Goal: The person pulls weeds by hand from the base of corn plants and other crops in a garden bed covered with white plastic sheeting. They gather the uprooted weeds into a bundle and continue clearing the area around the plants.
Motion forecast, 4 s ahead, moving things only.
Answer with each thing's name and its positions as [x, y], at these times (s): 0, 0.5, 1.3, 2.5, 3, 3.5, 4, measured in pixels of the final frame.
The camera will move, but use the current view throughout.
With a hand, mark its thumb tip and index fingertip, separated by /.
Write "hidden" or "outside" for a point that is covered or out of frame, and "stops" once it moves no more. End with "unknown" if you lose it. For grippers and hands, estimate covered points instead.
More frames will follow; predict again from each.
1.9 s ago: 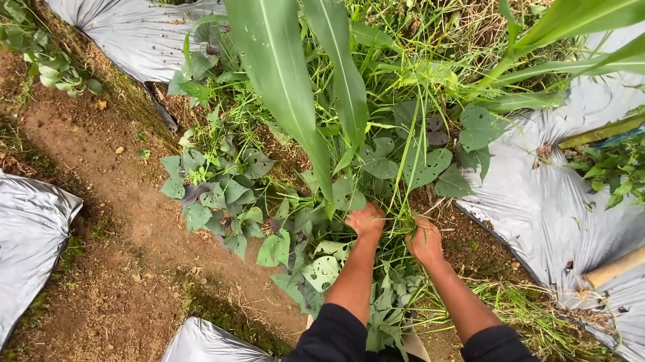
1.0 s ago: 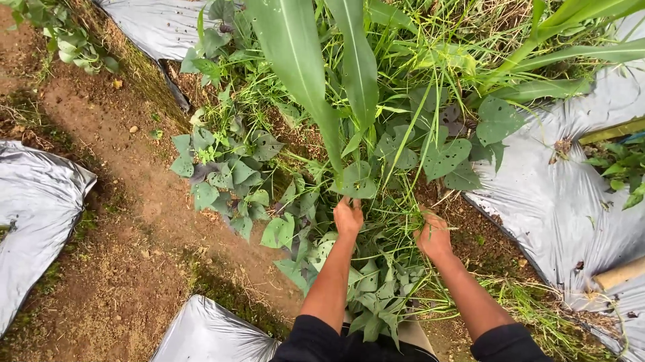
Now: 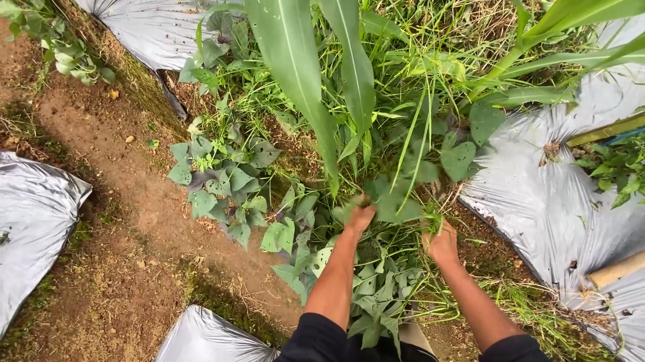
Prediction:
bundle of green grassy weeds: [430, 218] [401, 214] [445, 225] [409, 204] [398, 236] [405, 200] [396, 201]
sweet potato vine with heart-shaped leaves: [428, 176] [446, 198] [441, 294] [405, 271] stops
left hand: [382, 202]/[374, 196] [385, 244]/[377, 226] [378, 280]/[393, 227] [369, 267]/[364, 246] [388, 208]/[384, 196] [396, 224]/[387, 215] [392, 229]/[383, 208]
right hand: [434, 224]/[429, 221] [411, 208]/[411, 208] [448, 246]/[450, 234] [433, 221]/[422, 192] [413, 227]/[392, 214] [434, 193]/[403, 177] [392, 183]/[394, 172]

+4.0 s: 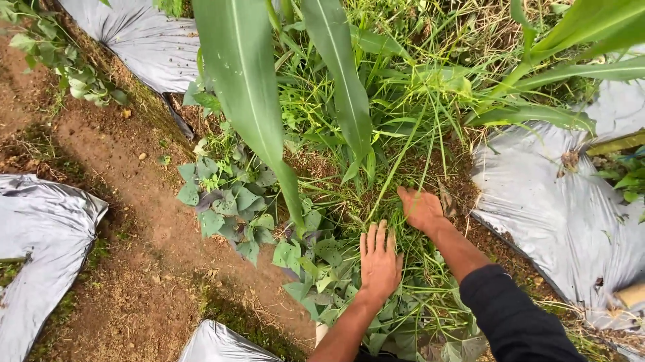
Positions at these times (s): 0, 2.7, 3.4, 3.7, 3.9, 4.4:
bundle of green grassy weeds: [405, 221] [368, 216] [400, 168] [411, 132] [374, 190] [361, 217]
left hand: [402, 252]/[392, 229] [387, 266]/[396, 246] [386, 261]/[396, 237] [394, 264]/[386, 237] [390, 272]/[385, 246] [391, 268]/[387, 242]
right hand: [400, 203]/[401, 190] [386, 197]/[379, 195] [403, 167]/[404, 163] [403, 145]/[405, 140] [381, 199]/[385, 197] [368, 207]/[360, 195]

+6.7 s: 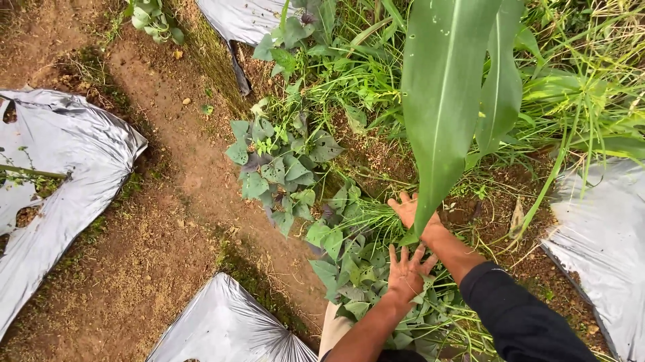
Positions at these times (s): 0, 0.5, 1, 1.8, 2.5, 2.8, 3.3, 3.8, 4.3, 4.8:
bundle of green grassy weeds: [388, 216] [474, 183] [569, 207] [458, 184] [525, 191] [457, 188] [509, 183] [479, 178] [449, 178] [498, 172]
left hand: [428, 280]/[437, 252] [439, 280]/[441, 249] [442, 282]/[445, 252] [484, 263]/[476, 233] [447, 236]/[445, 209] [444, 240]/[442, 213] [447, 239]/[446, 210] [460, 238]/[452, 210] [448, 239]/[448, 209] [455, 237]/[454, 209]
right hand: [425, 209]/[396, 195] [461, 201]/[470, 219] [561, 229]/[559, 238] [461, 200]/[473, 171] [504, 205]/[502, 214] [465, 206]/[472, 190] [480, 194]/[488, 194] [474, 195]/[473, 202] [448, 190]/[453, 190] [465, 194]/[476, 185]

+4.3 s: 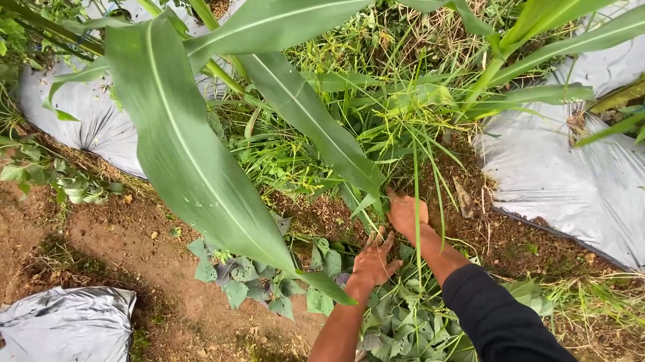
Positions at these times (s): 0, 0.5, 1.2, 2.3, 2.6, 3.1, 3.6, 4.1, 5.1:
bundle of green grassy weeds: [383, 199] [419, 171] [386, 194] [453, 182] [472, 190] [461, 177] [354, 191] [342, 192] [473, 184]
left hand: [404, 261]/[393, 231] [406, 259]/[396, 230] [401, 260]/[391, 244] [403, 256]/[397, 231] [361, 185]/[373, 177] [326, 170]/[320, 155] [336, 170]/[334, 152] [334, 176]/[324, 173] [350, 152]/[355, 144]
right hand: [388, 210]/[393, 207] [404, 204]/[410, 190] [385, 207]/[386, 217] [439, 194]/[434, 216] [445, 196]/[450, 213] [430, 192]/[425, 214] [353, 208]/[364, 192] [362, 190]/[356, 176] [439, 186]/[443, 206]

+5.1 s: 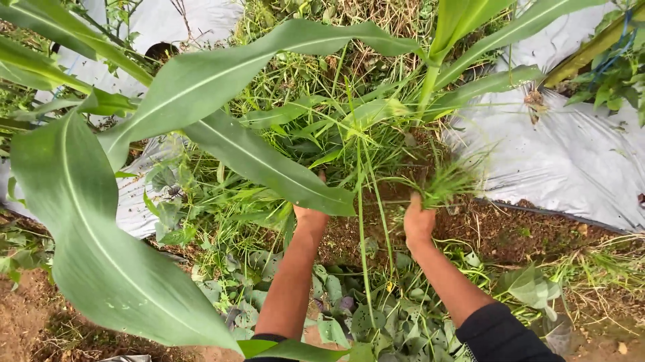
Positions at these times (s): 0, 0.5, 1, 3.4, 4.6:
bundle of green grassy weeds: [443, 184] [373, 169] [395, 180] [447, 178] [375, 155]
left hand: [318, 178]/[323, 168] [290, 182]/[295, 171] [290, 184]/[292, 168] [291, 191]/[291, 175] [324, 205]/[330, 171]
right hand: [410, 193]/[421, 211] [348, 181]/[365, 193] [374, 203]/[381, 215] [422, 188]/[431, 206] [347, 168]/[364, 175]

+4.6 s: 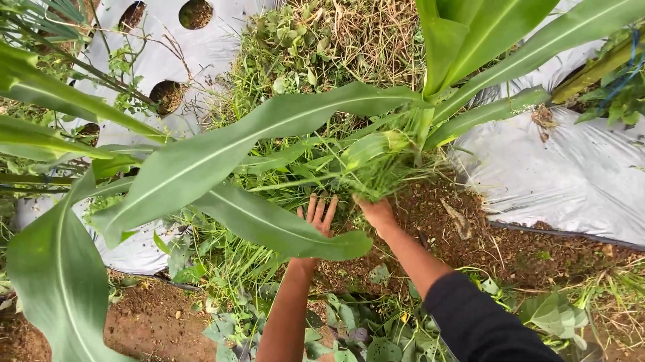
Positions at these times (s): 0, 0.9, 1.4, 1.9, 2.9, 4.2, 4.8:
bundle of green grassy weeds: [380, 179] [410, 179] [380, 163] [367, 176] [372, 162] [413, 206] [366, 210]
left hand: [332, 232]/[335, 199] [343, 232]/[336, 199] [334, 233]/[337, 195] [338, 235]/[338, 200] [337, 224]/[337, 197] [311, 219]/[325, 195] [289, 215]/[307, 202]
right hand: [352, 195]/[371, 199] [380, 190]/[395, 198] [365, 180]/[376, 185] [337, 187]/[365, 194] [360, 168]/[367, 181] [401, 231]/[413, 252] [369, 257]/[380, 268]

